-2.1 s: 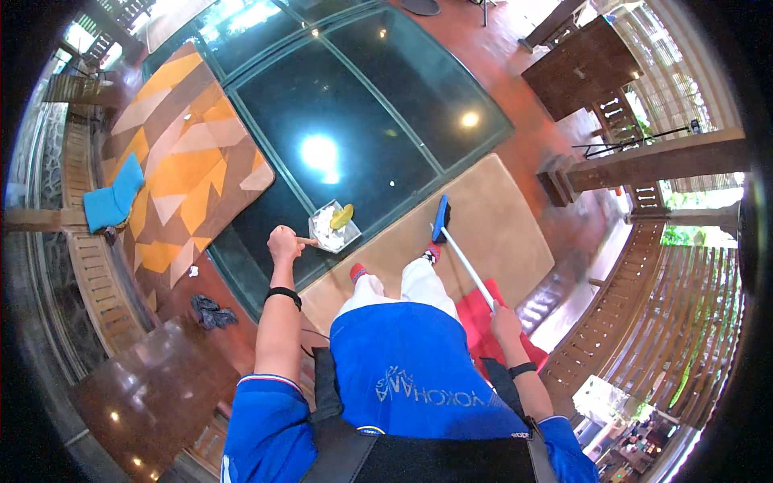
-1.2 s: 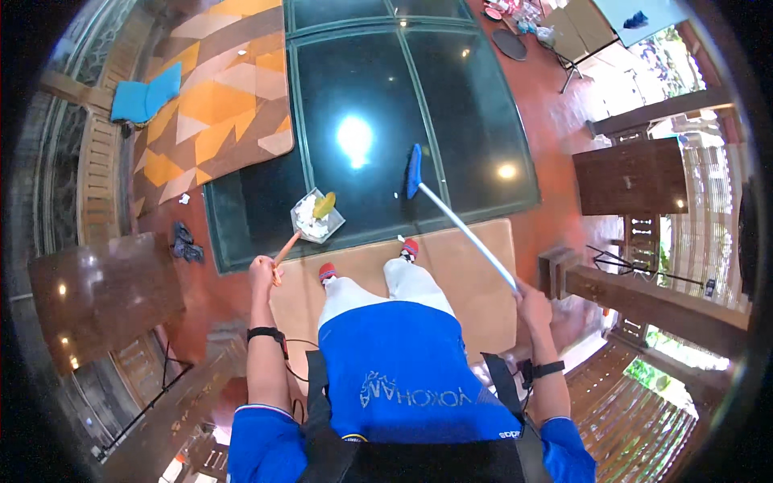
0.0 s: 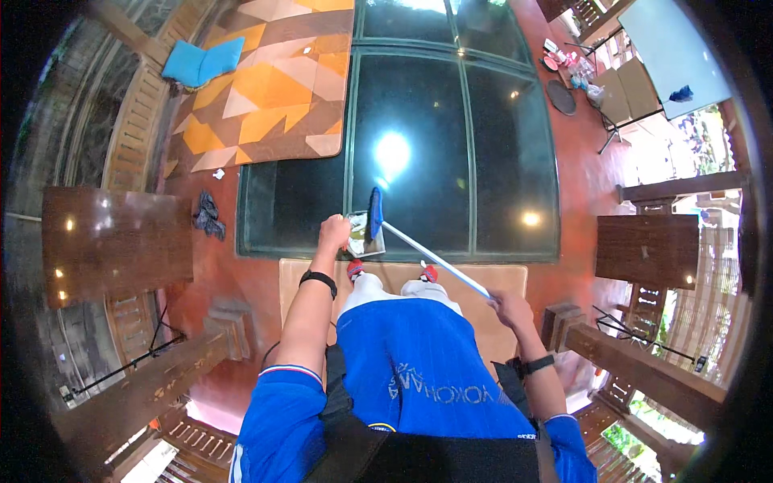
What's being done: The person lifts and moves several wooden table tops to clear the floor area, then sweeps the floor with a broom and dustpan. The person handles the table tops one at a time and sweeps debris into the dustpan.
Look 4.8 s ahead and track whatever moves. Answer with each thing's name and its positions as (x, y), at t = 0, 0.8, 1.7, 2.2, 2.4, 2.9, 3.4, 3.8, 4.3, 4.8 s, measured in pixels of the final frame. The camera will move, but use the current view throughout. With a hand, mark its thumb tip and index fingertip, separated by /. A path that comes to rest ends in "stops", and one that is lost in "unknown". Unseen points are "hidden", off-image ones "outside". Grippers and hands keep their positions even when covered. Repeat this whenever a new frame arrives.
blue broom with white handle: (401, 235) (439, 272) (410, 239) (364, 240) (356, 233) (390, 201) (361, 196) (325, 176) (273, 140) (216, 149)
gray dustpan with orange handle: (364, 235) (361, 231) (348, 237) (329, 238) (328, 236) (324, 226) (318, 231) (315, 227) (271, 216) (229, 229)
left hand: (344, 223)/(344, 229) (360, 230)/(357, 229) (310, 230)/(311, 236) (309, 229)/(309, 232) (306, 229)/(303, 231) (289, 241)/(291, 247) (299, 242)/(294, 253) (286, 276)/(291, 277) (260, 279)/(261, 281) (230, 283)/(232, 282)
right hand: (488, 303)/(487, 289) (463, 353)/(466, 352) (457, 323)/(458, 313) (434, 311)/(432, 303) (435, 308)/(434, 295) (464, 263)/(463, 254) (444, 199)/(446, 200) (436, 153)/(422, 145) (384, 136)/(379, 124) (296, 121)/(293, 115)

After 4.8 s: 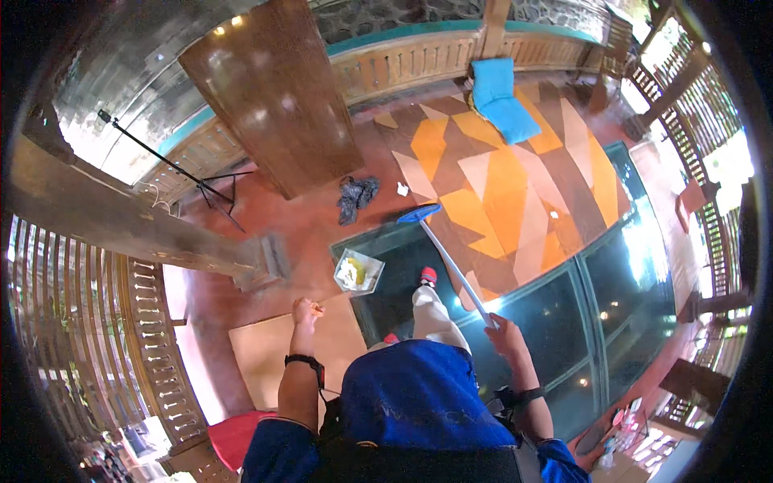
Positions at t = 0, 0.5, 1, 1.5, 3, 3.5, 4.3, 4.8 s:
blue broom with white handle: (434, 239) (387, 163) (373, 169) (340, 200) (344, 203) (373, 178) (374, 179) (421, 140)
gray dustpan with orange handle: (358, 273) (328, 248) (311, 233) (311, 233) (327, 210) (327, 208) (342, 193) (380, 149)
crumpled black plastic bag: (355, 197) (355, 197) (355, 197) (331, 228) (346, 223) (345, 226) (354, 216) (380, 186)
left hand: (308, 298)/(309, 299) (293, 290)/(295, 292) (284, 260)/(291, 267) (285, 229)/(292, 240) (312, 185)/(319, 192) (309, 188)/(313, 195) (311, 189)/(314, 196) (337, 147)/(336, 154)
right hand: (487, 330)/(491, 315) (463, 209)/(462, 205) (425, 201)/(423, 198) (409, 232)/(405, 220) (411, 254)/(409, 246) (427, 238)/(428, 227) (429, 237)/(428, 232) (470, 201)/(469, 194)

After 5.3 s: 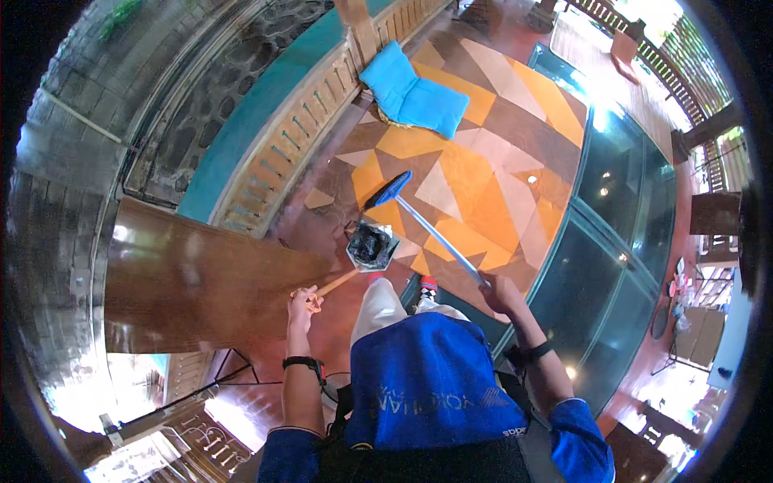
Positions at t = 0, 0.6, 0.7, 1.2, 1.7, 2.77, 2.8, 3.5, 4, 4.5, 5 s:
blue broom with white handle: (412, 211) (419, 202) (440, 221) (511, 282) (435, 205) (549, 306) (552, 310) (485, 263) (482, 304) (541, 344) (445, 290)
gray dustpan with orange handle: (371, 249) (350, 223) (351, 215) (372, 188) (373, 170) (379, 211) (382, 213) (402, 226) (363, 255) (368, 271) (368, 255)
crumpled black plastic bag: (367, 243) (348, 216) (349, 209) (372, 182) (372, 164) (377, 206) (380, 207) (401, 219) (362, 248) (366, 265) (367, 249)
left hand: (306, 289)/(308, 294) (280, 242)/(283, 243) (282, 229)/(283, 231) (297, 195)/(298, 195) (272, 193)/(275, 192) (296, 249)/(295, 245) (299, 250)/(298, 246) (302, 279)/(305, 279) (295, 318)/(292, 314) (297, 323)/(296, 320) (290, 328)/(291, 325)
right hand: (483, 286)/(479, 273) (470, 280)/(469, 268) (484, 307)/(483, 295) (496, 375)/(503, 365) (459, 306)/(464, 293) (549, 383)/(553, 375) (550, 386)/(554, 378) (506, 361)/(509, 351) (516, 390)/(517, 379) (534, 422)/(539, 416) (490, 368)/(491, 358)

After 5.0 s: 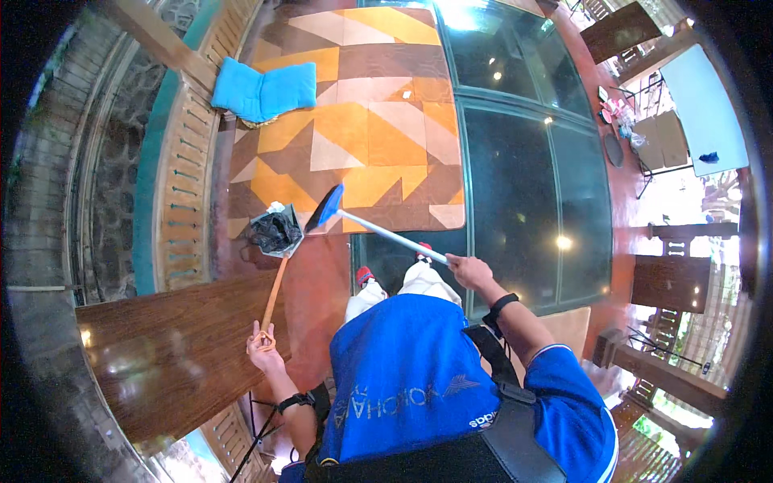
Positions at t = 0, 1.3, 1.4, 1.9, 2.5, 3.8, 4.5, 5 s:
blue broom with white handle: (360, 222) (538, 234) (534, 238) (495, 279) (440, 323) (419, 318) (402, 324) (403, 323)
gray dustpan with orange handle: (278, 235) (369, 178) (368, 183) (354, 229) (341, 291) stops
crumpled black plastic bag: (274, 231) (365, 174) (362, 179) (349, 220) (341, 281) stops
left hand: (254, 339)/(252, 335) (299, 283)/(296, 276) (293, 284)/(290, 279) (253, 295)/(253, 287) (275, 300)/(278, 296) (298, 288)/(297, 291) (303, 279)/(309, 283) (293, 284)/(301, 288)
right hand: (451, 266)/(448, 257) (535, 296)/(535, 302) (528, 302)/(528, 307) (481, 347)/(482, 348) (434, 398)/(438, 397) (417, 413)/(426, 401) (410, 416)/(414, 405) (405, 414)/(410, 408)

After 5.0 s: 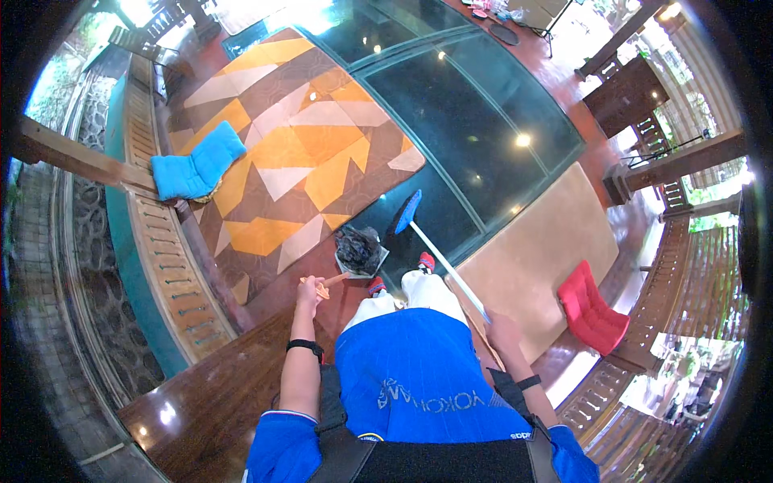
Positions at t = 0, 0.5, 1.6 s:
blue broom with white handle: (425, 240) (407, 243) (435, 198)
left hand: (313, 277)/(322, 279) (301, 296)/(305, 296) (318, 346)/(326, 345)
right hand: (488, 319)/(488, 313) (490, 322)/(487, 308) (513, 236)/(511, 230)

